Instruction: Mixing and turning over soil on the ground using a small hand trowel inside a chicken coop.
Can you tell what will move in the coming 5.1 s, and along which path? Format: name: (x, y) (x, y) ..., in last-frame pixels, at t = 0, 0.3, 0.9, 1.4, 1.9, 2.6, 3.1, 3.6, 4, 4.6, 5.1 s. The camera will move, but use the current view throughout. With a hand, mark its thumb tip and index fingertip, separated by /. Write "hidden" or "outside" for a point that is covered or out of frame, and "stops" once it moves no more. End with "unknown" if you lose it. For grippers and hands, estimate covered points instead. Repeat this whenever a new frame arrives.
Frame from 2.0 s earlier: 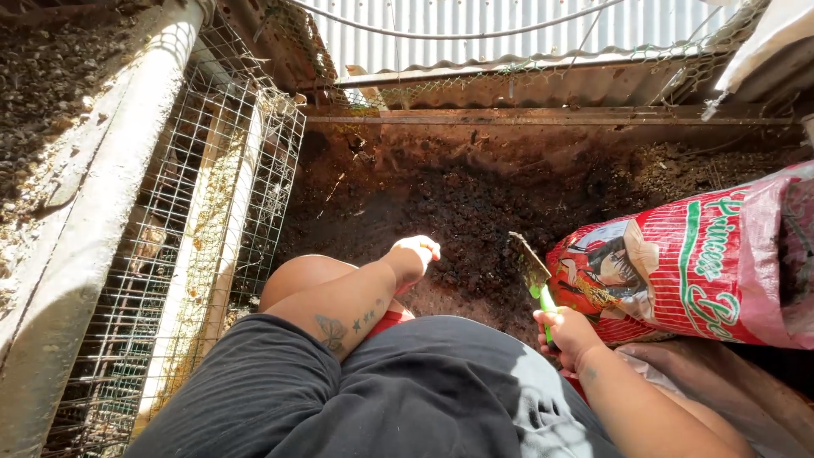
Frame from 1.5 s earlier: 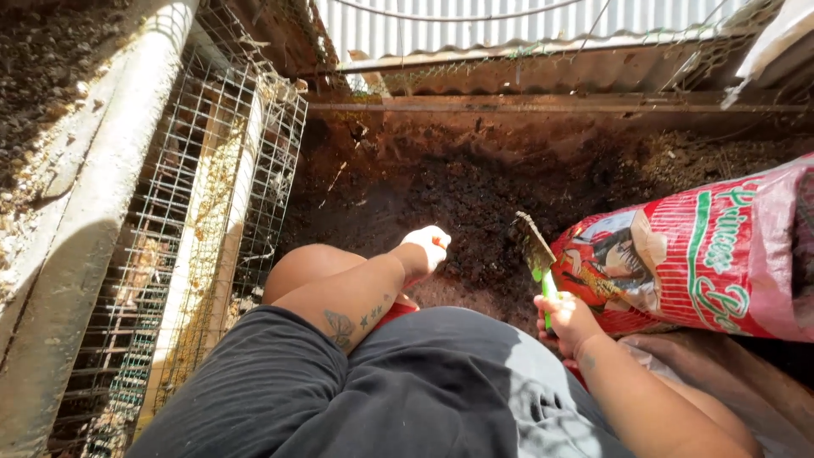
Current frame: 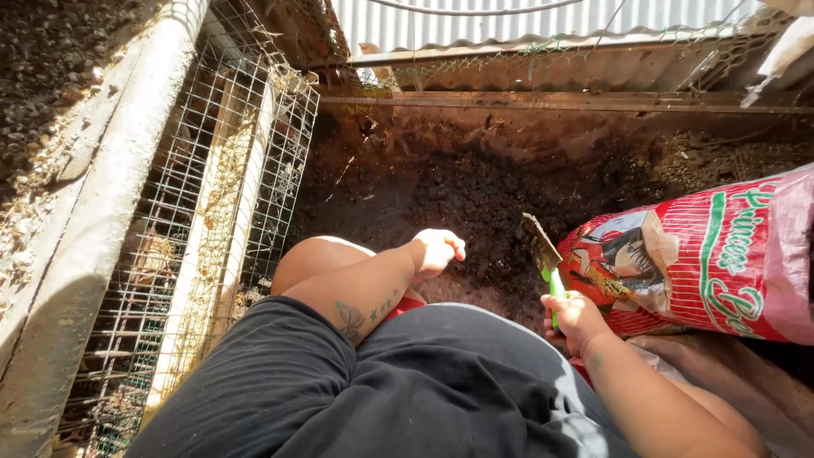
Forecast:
left hand: (447, 253)/(460, 255) (444, 250)/(456, 252) (460, 252)/(453, 234) (448, 252)/(455, 258) (450, 264)/(454, 266) (447, 263)/(448, 273) (456, 251)/(460, 274) (460, 252)/(454, 256) (454, 242)/(459, 259) (445, 251)/(452, 263) (452, 252)/(447, 270)

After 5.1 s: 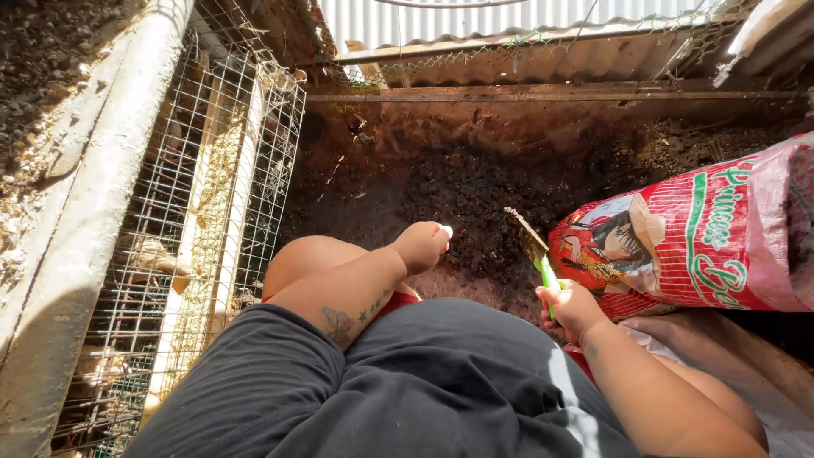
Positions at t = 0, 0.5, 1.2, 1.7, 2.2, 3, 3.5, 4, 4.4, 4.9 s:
hand trowel with green handle: (538, 256) (541, 253) (542, 259) (540, 255) (541, 261) (553, 231) (517, 230) (495, 232) stops
left hand: (446, 238)/(442, 257) (446, 237)/(441, 257) (438, 239)/(438, 253) (444, 239)/(436, 256) (445, 236)/(437, 254) (445, 204)/(440, 194) (448, 212)/(437, 212) (452, 221)/(433, 204) (467, 231)/(451, 220) (454, 265)/(442, 259)
right hand: (535, 286)/(543, 300) (537, 285)/(545, 299) (538, 289)/(545, 300) (539, 288)/(544, 301) (539, 291)/(545, 305) (554, 265)/(557, 266) (528, 267)/(529, 265) (525, 255)/(507, 240) (521, 249)/(508, 237) (520, 248)/(507, 234)

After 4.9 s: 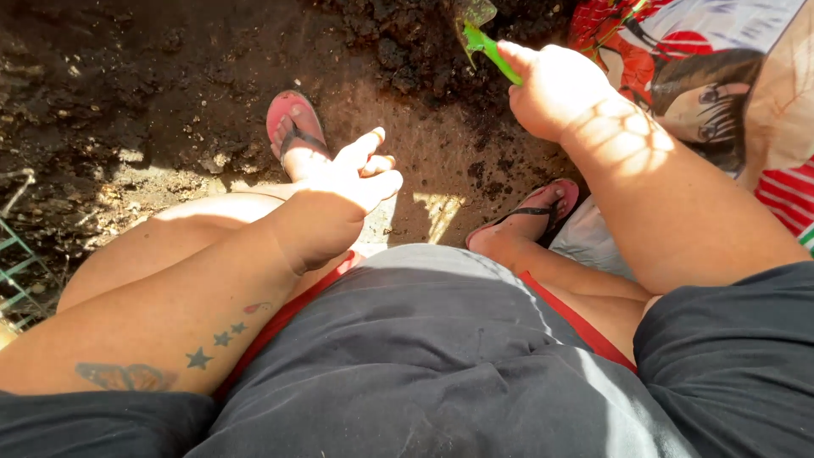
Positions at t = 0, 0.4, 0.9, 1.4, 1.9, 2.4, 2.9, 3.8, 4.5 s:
hand trowel with green handle: (476, 34) (467, 56) (493, 163) (503, 208) (470, 172) (456, 172) (461, 157) (466, 177) (459, 169)
left hand: (394, 172)/(380, 133) (380, 247)/(349, 165) (296, 316)/(234, 243) (331, 325)/(293, 261) (342, 205)/(347, 160) (348, 160)/(365, 152) (363, 168)/(374, 163) (373, 176)/(377, 170) (375, 172)/(376, 161)
right hand: (517, 86)/(499, 45) (501, 112)/(500, 69) (514, 220)/(515, 172) (556, 267)/(552, 233) (486, 230)/(504, 189) (453, 236)/(482, 190) (462, 226)/(489, 183) (461, 243)/(493, 199) (460, 236)/(489, 194)

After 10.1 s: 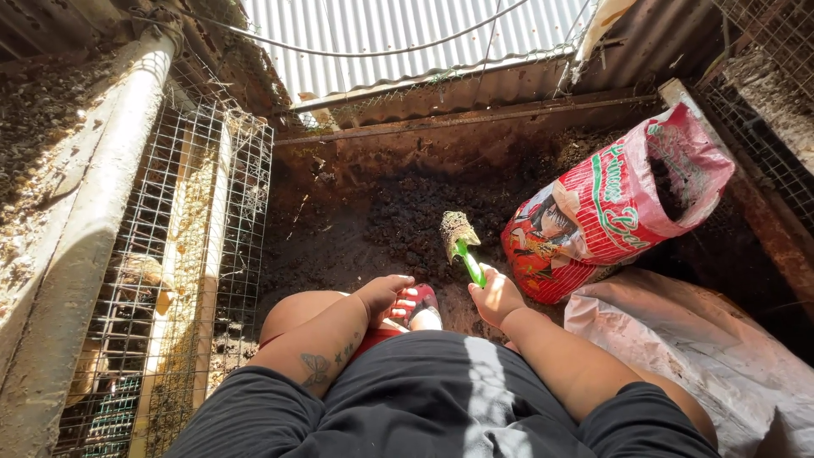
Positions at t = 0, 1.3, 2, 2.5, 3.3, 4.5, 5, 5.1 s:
hand trowel with green handle: (462, 244) (461, 245) (461, 246) (473, 239) (507, 247) (462, 251) (478, 269) (480, 276)
left hand: (417, 281)/(412, 285) (417, 284)/(410, 285) (419, 287)/(410, 287) (421, 291)/(416, 294) (420, 242)/(433, 240) (432, 207)/(419, 206) (431, 230)/(419, 221) (432, 238)/(421, 229)
right hand: (472, 285)/(482, 273) (471, 288)/(481, 271) (471, 288)/(481, 269) (481, 281)/(493, 259) (527, 265)/(538, 260) (480, 266)/(480, 269) (494, 283)/(498, 283) (498, 287)/(502, 286)

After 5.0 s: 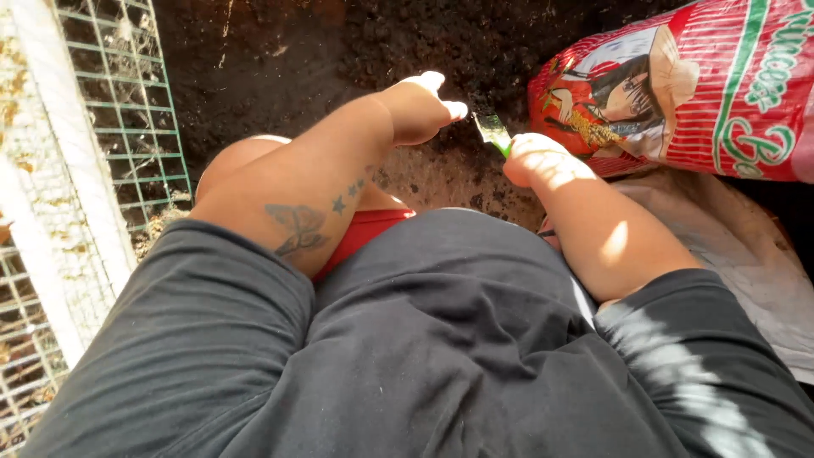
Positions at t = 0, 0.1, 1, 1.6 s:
left hand: (461, 108)/(437, 76) (460, 119)/(438, 90) (419, 139)/(414, 124) (450, 107)/(422, 71)
right hand: (517, 161)/(518, 157) (519, 167)/(521, 160) (507, 187)/(523, 191) (524, 167)/(529, 170)

